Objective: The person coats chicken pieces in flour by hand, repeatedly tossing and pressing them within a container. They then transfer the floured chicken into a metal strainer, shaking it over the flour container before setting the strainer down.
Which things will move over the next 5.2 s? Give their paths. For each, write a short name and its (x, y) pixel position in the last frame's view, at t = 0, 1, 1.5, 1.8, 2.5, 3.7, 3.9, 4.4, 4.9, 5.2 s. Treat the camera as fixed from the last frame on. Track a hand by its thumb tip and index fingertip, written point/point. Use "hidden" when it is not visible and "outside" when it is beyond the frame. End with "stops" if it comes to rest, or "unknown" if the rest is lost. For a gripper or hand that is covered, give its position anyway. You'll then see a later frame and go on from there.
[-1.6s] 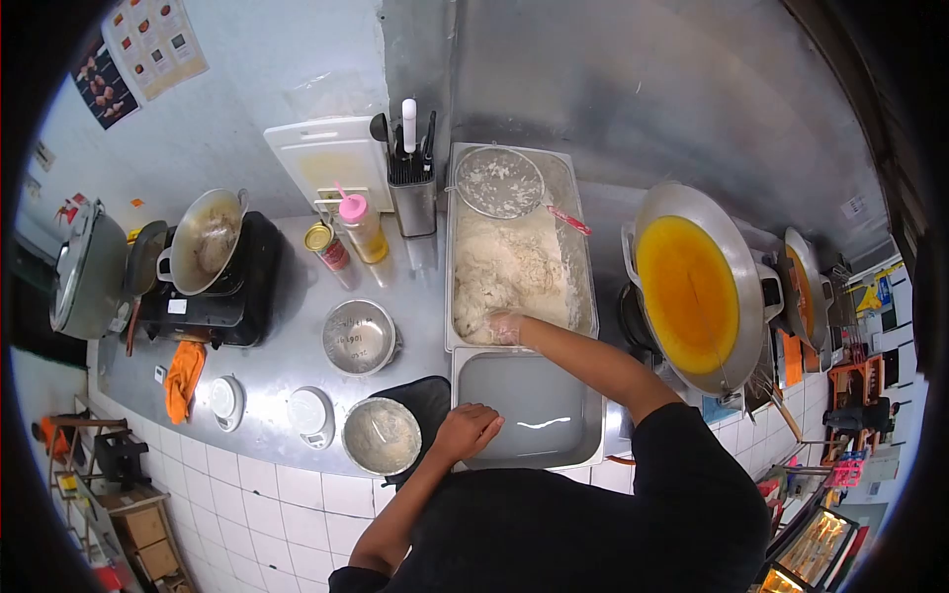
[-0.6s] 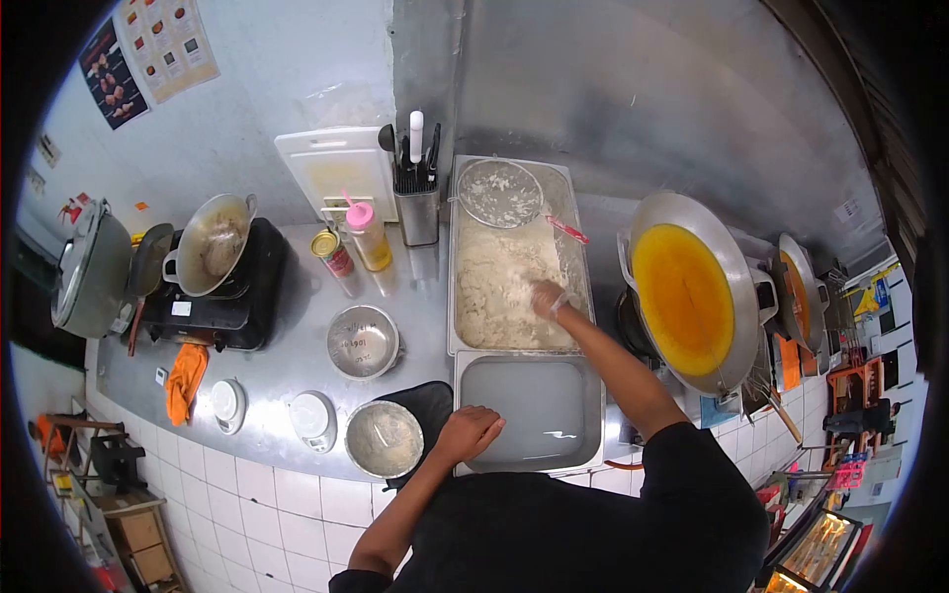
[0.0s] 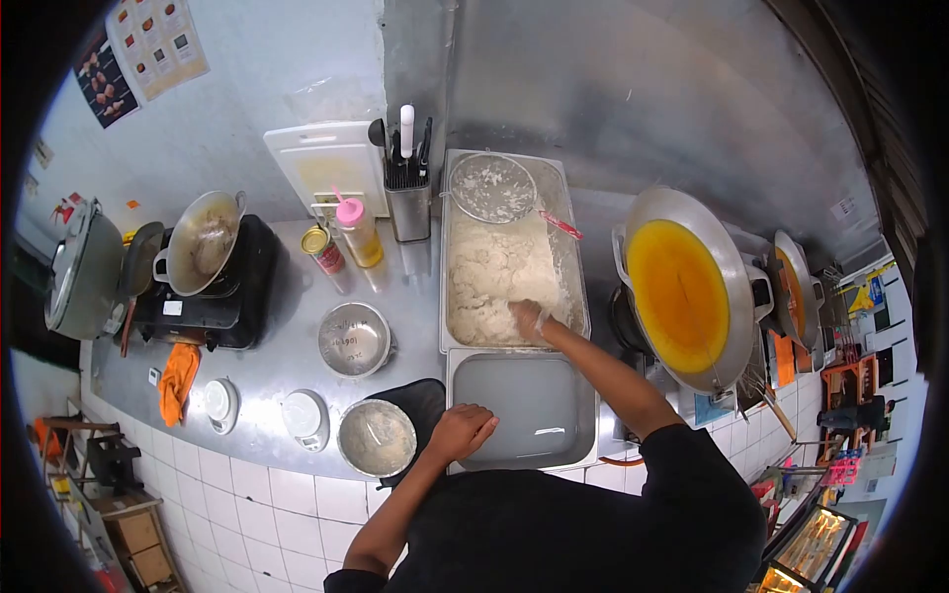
floured chicken pieces: (491, 299) (496, 317) (497, 304) (498, 304) (483, 313) (499, 316) (494, 315) (510, 308) (497, 307) (497, 311)
right hand: (519, 319)/(512, 313) (513, 321)/(501, 312) (510, 291)/(499, 282) (528, 232)/(532, 224) (471, 315)/(468, 306) (521, 303)/(519, 298) (518, 318)/(515, 315) (530, 286)/(523, 265) (519, 304)/(516, 294) (523, 320)/(524, 313)

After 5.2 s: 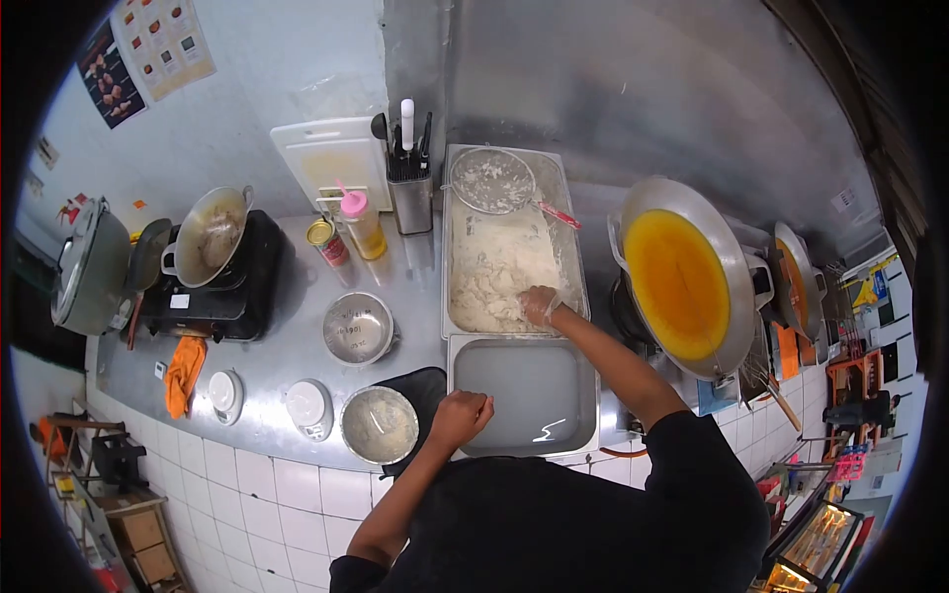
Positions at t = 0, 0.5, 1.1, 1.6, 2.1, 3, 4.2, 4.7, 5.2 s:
floured chicken pieces: (497, 296) (490, 295) (497, 296) (499, 298) (499, 290) (501, 285) (493, 291) (504, 273) (515, 252)
right hand: (524, 309)/(525, 303) (492, 303)/(490, 289) (526, 271)/(525, 268) (492, 305)/(482, 296) (521, 285)/(518, 270) (454, 317)/(451, 307) (514, 307)/(511, 300) (515, 260)/(511, 241) (523, 236)/(519, 219)

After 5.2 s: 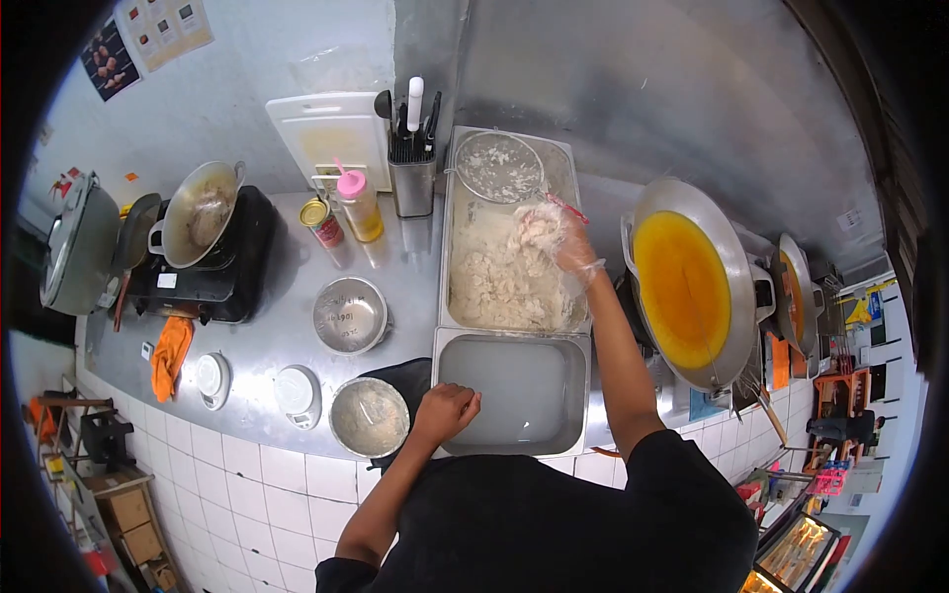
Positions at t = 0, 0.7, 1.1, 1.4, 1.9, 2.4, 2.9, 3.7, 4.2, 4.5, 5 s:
floured chicken pieces: (525, 252) (533, 244) (502, 282) (497, 285) (488, 281) (503, 268) (512, 268) (501, 277) stops
right hand: (531, 231)/(528, 212) (542, 210)/(535, 199) (553, 264)/(552, 263) (510, 254)/(504, 249) (491, 268)/(488, 260) (502, 262)/(498, 247) (519, 243)/(512, 234) (548, 294)/(550, 288) (528, 278)/(514, 285) (534, 323)/(537, 319) (517, 258)/(502, 265)

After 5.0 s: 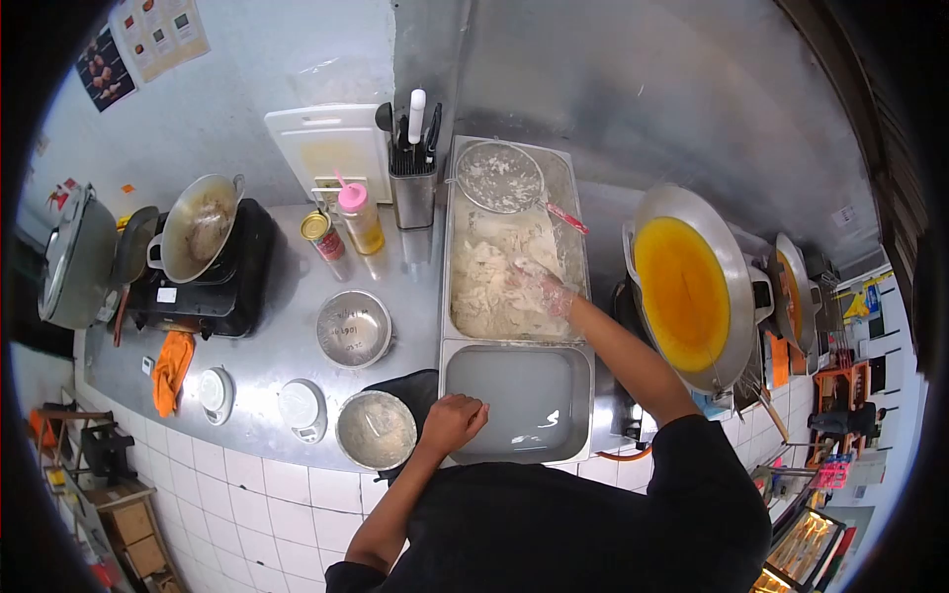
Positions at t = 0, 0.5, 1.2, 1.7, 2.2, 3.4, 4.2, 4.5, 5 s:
floured chicken pieces: (501, 286) (489, 282) (493, 292) (503, 286) (495, 300) (497, 290) (503, 278) (510, 265) (493, 291)
right hand: (519, 268)/(504, 275) (470, 281)/(459, 282) (488, 303)/(472, 294) (518, 263)/(507, 256) (493, 291)/(489, 287) (509, 264)/(508, 257) (526, 263)/(511, 243) (532, 247)/(524, 225) (498, 270)/(492, 260)

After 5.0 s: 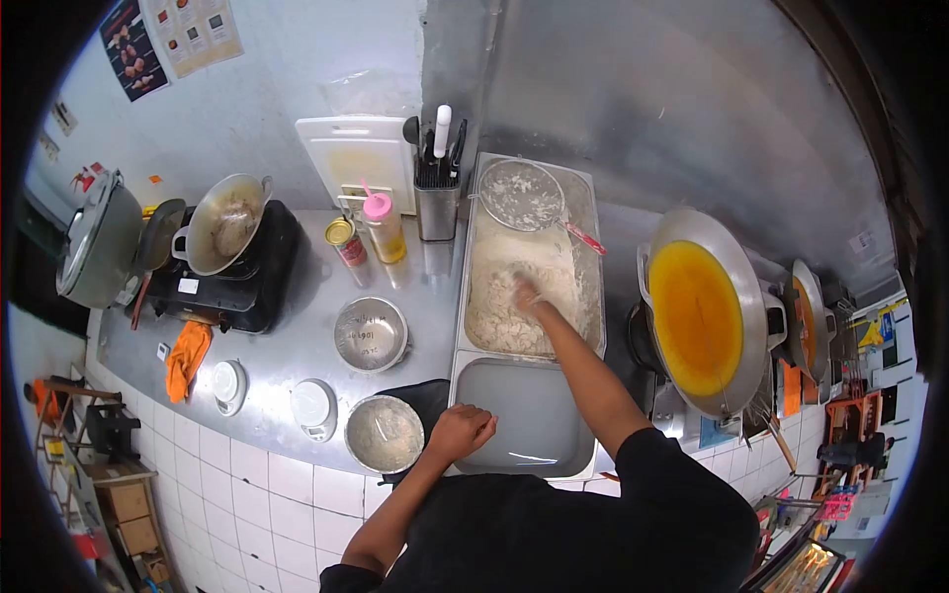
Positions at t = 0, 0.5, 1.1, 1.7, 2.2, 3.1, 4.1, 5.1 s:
floured chicken pieces: (510, 307) (514, 315) (521, 294) (505, 315) (523, 289) (506, 299) (532, 287) (511, 312)
right hand: (516, 287)/(511, 277) (528, 315)/(529, 312) (539, 273)/(530, 259) (520, 323)/(516, 301) (547, 289)/(546, 274) (504, 278)/(507, 275) (537, 280)/(534, 253) (504, 310)/(506, 304)

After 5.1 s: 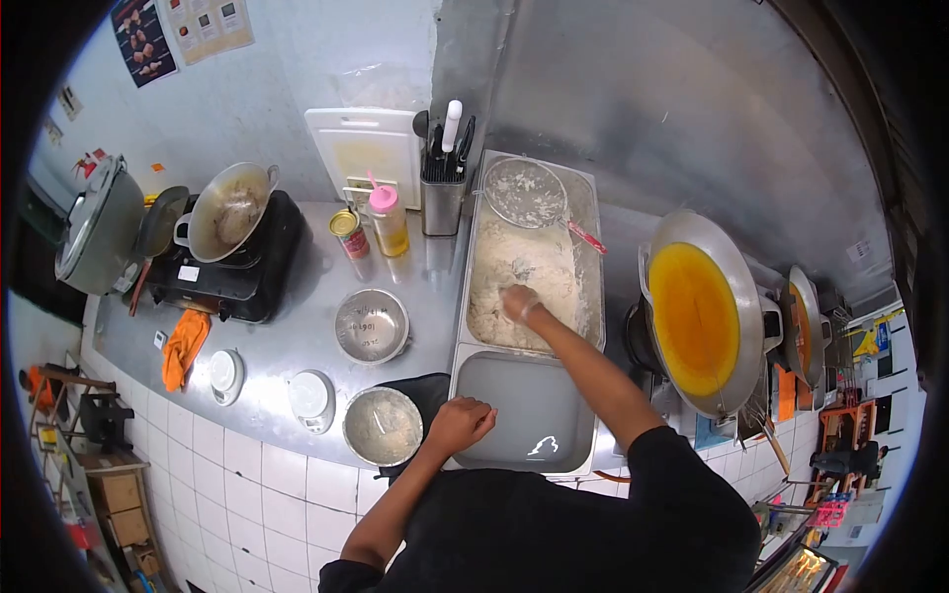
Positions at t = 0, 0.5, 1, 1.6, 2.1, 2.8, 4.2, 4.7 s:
floured chicken pieces: (512, 308) (526, 292) (531, 288) (517, 293) (509, 298) (504, 297) (509, 280) (521, 275)
right hand: (505, 306)/(506, 300) (543, 268)/(535, 257) (547, 275)/(546, 256) (532, 278)/(522, 277) (511, 308)/(503, 314) (493, 337)/(495, 342) (534, 269)/(536, 264) (526, 252)/(522, 242)

